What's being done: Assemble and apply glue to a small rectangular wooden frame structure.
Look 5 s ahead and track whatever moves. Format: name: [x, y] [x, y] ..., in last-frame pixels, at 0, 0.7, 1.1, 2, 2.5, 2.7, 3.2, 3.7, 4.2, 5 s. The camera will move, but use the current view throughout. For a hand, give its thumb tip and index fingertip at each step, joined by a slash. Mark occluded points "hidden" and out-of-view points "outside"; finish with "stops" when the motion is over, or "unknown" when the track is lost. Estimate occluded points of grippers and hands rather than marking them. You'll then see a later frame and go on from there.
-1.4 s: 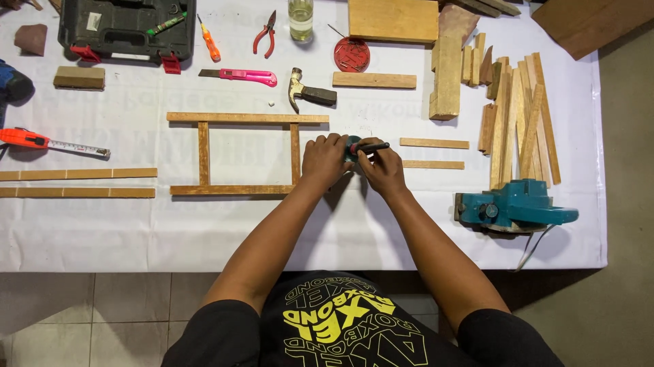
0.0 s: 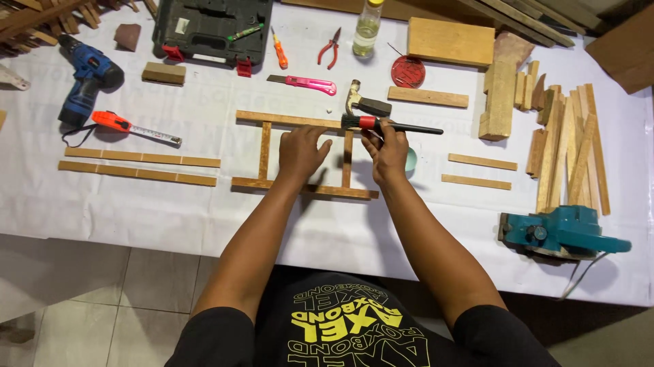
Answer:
black-handled brush with red collar: [392, 126] [277, 100] [320, 112] [262, 99] [339, 112] [301, 111] [319, 106] [356, 115] [311, 103] [429, 133]
left hand: [330, 142]/[323, 130] [236, 127]/[232, 107] [235, 125]/[235, 114] [233, 125]/[231, 101] [266, 159]/[267, 128] [266, 157]/[269, 131] [270, 159]/[273, 136] [270, 160]/[272, 139] [271, 160]/[272, 143] [307, 161]/[306, 139]
right hand: [386, 122]/[382, 122] [264, 102]/[266, 103] [307, 113]/[313, 113] [248, 104]/[253, 100] [335, 111]/[341, 104] [299, 116]/[302, 110] [307, 108]/[311, 106] [356, 115]/[359, 109] [297, 107]/[302, 101] [414, 132]/[416, 133]

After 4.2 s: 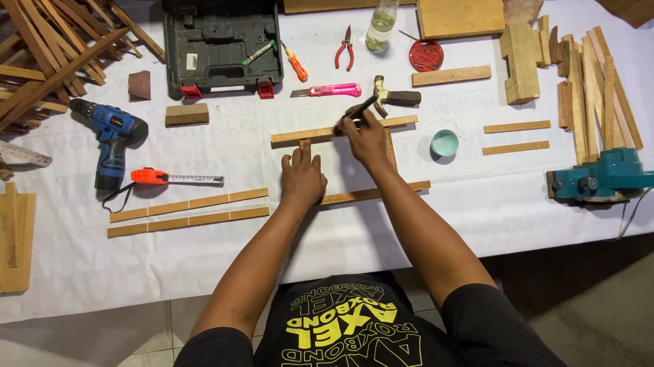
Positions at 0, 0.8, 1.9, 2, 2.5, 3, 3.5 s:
black-handled brush with red collar: [356, 113] [480, 118] [475, 130] [477, 133] [462, 147] [422, 165] [355, 172]
left hand: [319, 176]/[314, 159] [357, 170]/[351, 148] [434, 164]/[424, 135] [434, 163]/[424, 135] [394, 164]/[395, 142] [328, 192]/[321, 171] [317, 187]/[314, 178]
right hand: [343, 119]/[345, 113] [465, 120]/[465, 121] [466, 131]/[461, 129] [471, 132]/[464, 130] [451, 149]/[448, 147] [412, 167]/[415, 164] [344, 176]/[346, 171]

